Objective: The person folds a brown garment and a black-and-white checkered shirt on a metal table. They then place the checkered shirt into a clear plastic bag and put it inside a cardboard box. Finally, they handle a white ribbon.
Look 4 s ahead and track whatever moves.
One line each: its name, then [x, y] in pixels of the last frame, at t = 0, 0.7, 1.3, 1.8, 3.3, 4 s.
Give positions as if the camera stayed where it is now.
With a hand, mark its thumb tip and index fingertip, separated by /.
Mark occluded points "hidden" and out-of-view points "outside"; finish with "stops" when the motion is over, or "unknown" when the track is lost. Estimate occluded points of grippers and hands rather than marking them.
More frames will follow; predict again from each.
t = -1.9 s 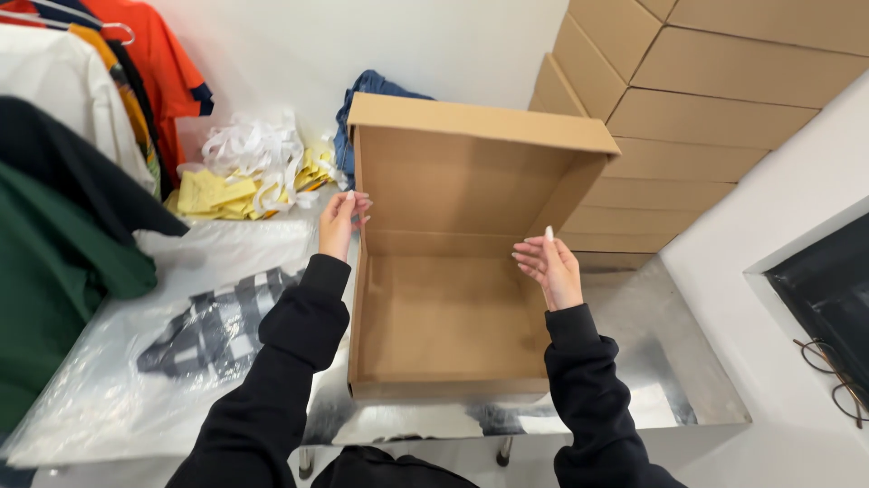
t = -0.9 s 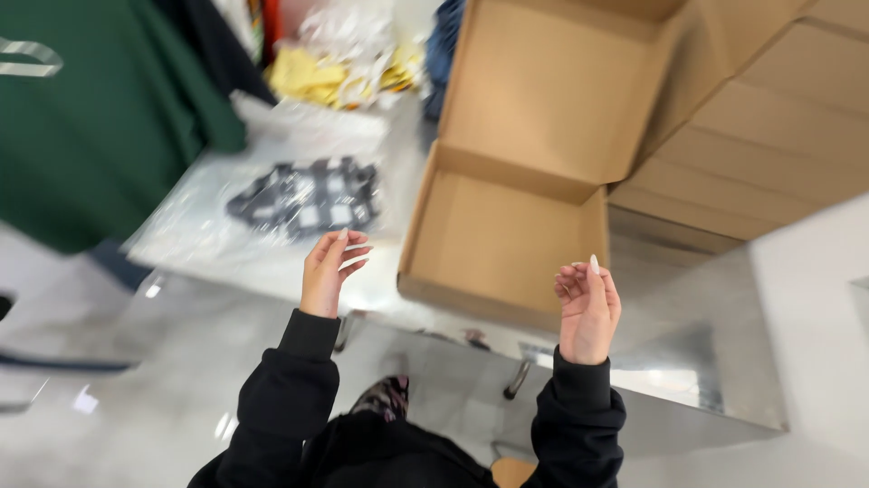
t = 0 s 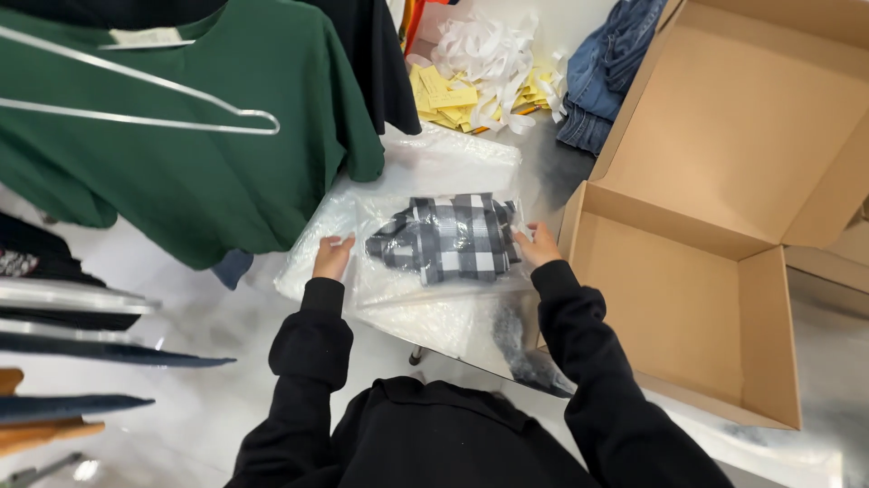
brown cardboard mailer box: [699, 237] [699, 237] [699, 237] [699, 237] [655, 309] [669, 318]
checkered shirt in clear plastic bag: [445, 241] [465, 216] [638, 272] [621, 281] hidden hidden
left hand: [353, 235]/[340, 239] [384, 207]/[386, 218] [543, 218]/[540, 231] [541, 238]/[540, 233] [520, 246]/[518, 244] [553, 308]/[520, 293]
right hand: [512, 232]/[528, 228] [544, 225]/[545, 229] [722, 312]/[725, 313] [695, 305]/[697, 309] [816, 365]/[778, 331] [755, 391]/[763, 370]

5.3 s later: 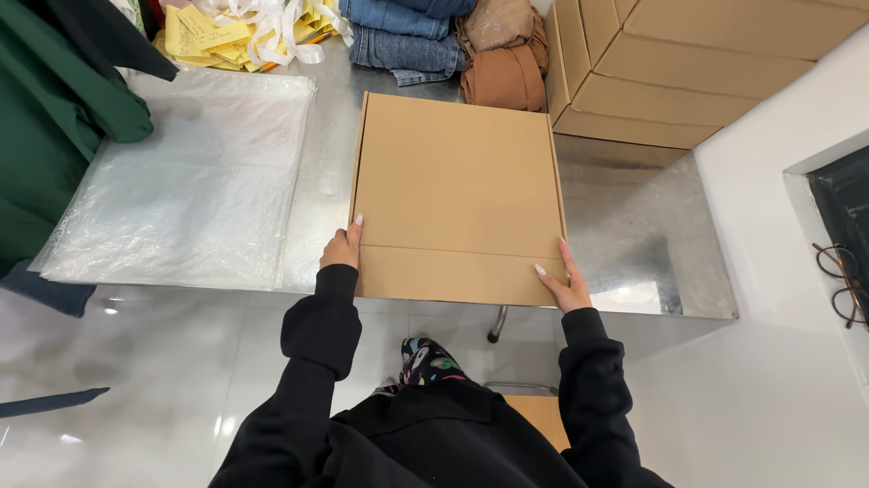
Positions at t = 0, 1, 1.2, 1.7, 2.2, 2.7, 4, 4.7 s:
brown cardboard mailer box: [460, 197] [462, 203] [463, 201] [464, 191] [463, 189] [461, 187] [465, 179] [583, 364]
left hand: [361, 215]/[350, 238] [361, 219]/[350, 238] [360, 219]/[349, 237] [361, 219]/[353, 235] [358, 219]/[350, 234] [359, 219]/[350, 233] [363, 232]/[351, 244] [428, 404]/[429, 382]
right hand: [538, 268]/[566, 239] [537, 271]/[566, 251] [540, 273]/[571, 254] [525, 284]/[567, 253] [370, 246]/[358, 228] [492, 270]/[492, 242] [560, 252]/[554, 249] outside/[639, 478]

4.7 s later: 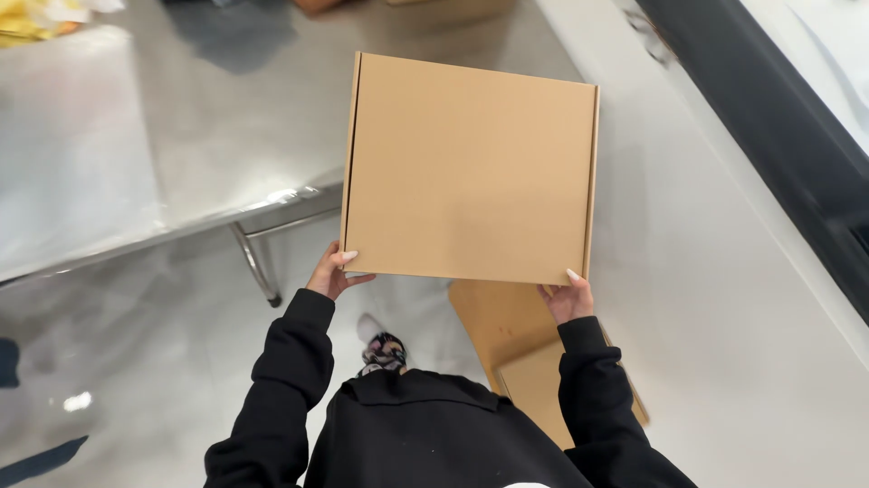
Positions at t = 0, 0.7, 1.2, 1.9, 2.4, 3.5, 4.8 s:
brown cardboard mailer box: [471, 171] [537, 279] [517, 253] [523, 278] [539, 281] [373, 106] [349, 65]
left hand: [354, 252]/[354, 242] [468, 276]/[458, 285] [484, 278]/[460, 282] [502, 299]/[481, 298] [465, 292]/[457, 289] [271, 118]/[284, 132] [180, 62]/[195, 72]
right hand: [569, 272]/[560, 255] [642, 378]/[628, 363] [680, 379]/[672, 373] [652, 381]/[645, 370] [675, 350]/[682, 343] [505, 134]/[507, 124] outside

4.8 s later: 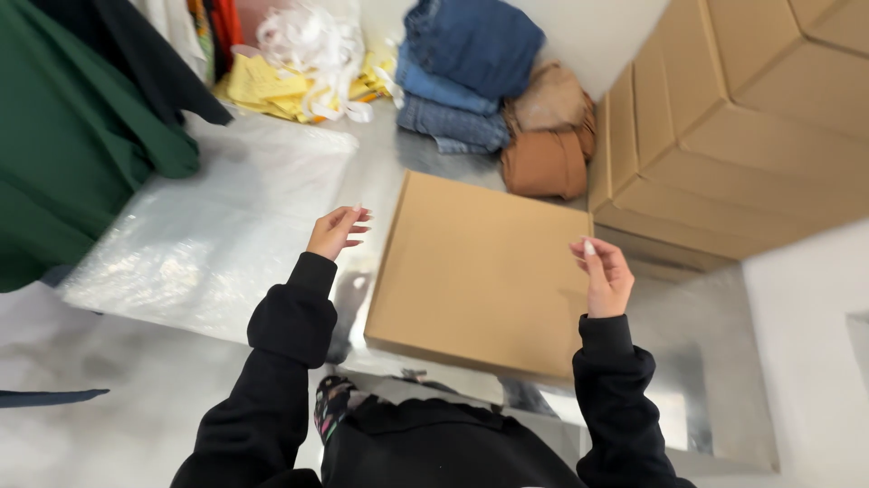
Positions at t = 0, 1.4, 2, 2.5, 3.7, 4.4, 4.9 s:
white ribbon: hidden [367, 117] [362, 81] [373, 108] [393, 148] [386, 111] [412, 154]
left hand: [360, 205]/[367, 210] [361, 115]/[364, 113] [364, 89]/[372, 98] [347, 148]/[353, 155] [339, 59]/[337, 67] [345, 68]/[340, 73] [343, 54]/[333, 60]
right hand: [586, 248]/[582, 241] [381, 166]/[387, 174] [390, 130]/[377, 140] [380, 92]/[377, 90] [389, 135]/[403, 120] [401, 80]/[401, 84] [417, 147]/[431, 151]

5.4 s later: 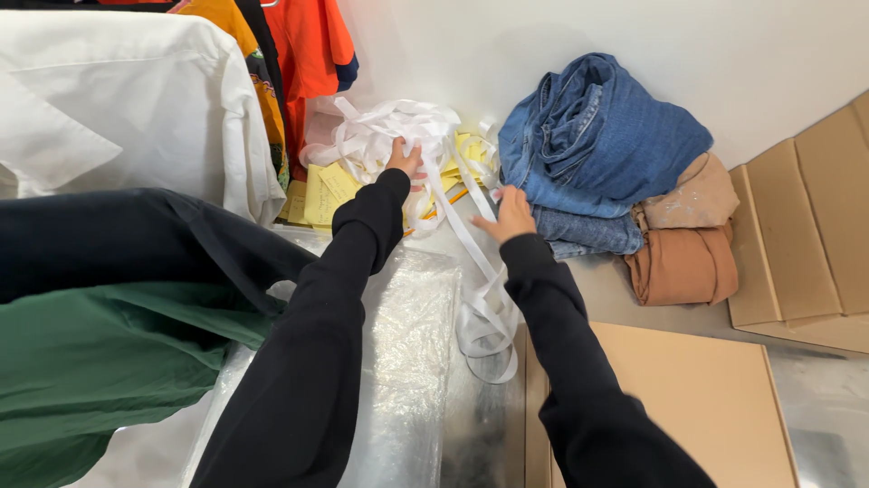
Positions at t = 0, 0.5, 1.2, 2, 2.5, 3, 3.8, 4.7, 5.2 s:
white ribbon: [486, 291] [480, 303] [477, 292] [474, 293] [488, 298] [472, 305] [474, 297] [490, 304] [530, 404]
left hand: [418, 143]/[406, 141] [437, 167]/[408, 159] [446, 178]/[413, 160] [443, 147]/[424, 135] [423, 131]/[402, 122] [417, 143]/[406, 135] [419, 123]/[406, 140] [497, 252]/[492, 252] [497, 399]/[488, 377]
right hand: [470, 224]/[497, 202] [460, 217]/[469, 217] [454, 192]/[458, 191] [452, 226]/[447, 218] [511, 292]/[509, 281] [429, 196]/[456, 173] [450, 159]/[446, 157] [527, 261]/[521, 268] [607, 385]/[595, 373]

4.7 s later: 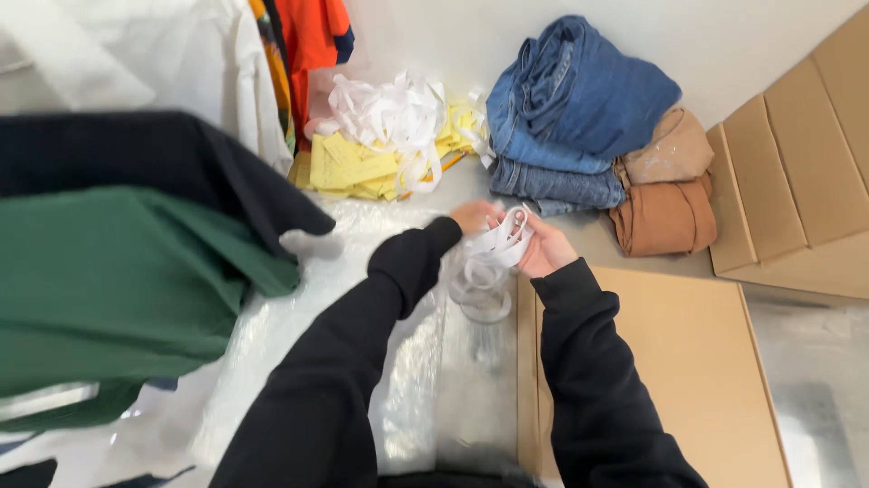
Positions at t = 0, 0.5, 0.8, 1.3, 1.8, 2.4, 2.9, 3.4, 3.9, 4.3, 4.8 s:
white ribbon: [492, 258] [531, 349] [545, 433] [604, 469] outside outside outside outside outside outside outside
left hand: [497, 214]/[493, 215] [502, 352]/[493, 334] [513, 452]/[506, 438] [593, 440]/[595, 428] [522, 484]/[521, 470] outside outside outside outside outside outside
right hand: [522, 210]/[517, 216] [596, 317]/[585, 308] [600, 369]/[585, 350] [632, 472]/[616, 428] outside outside outside outside outside outside outside

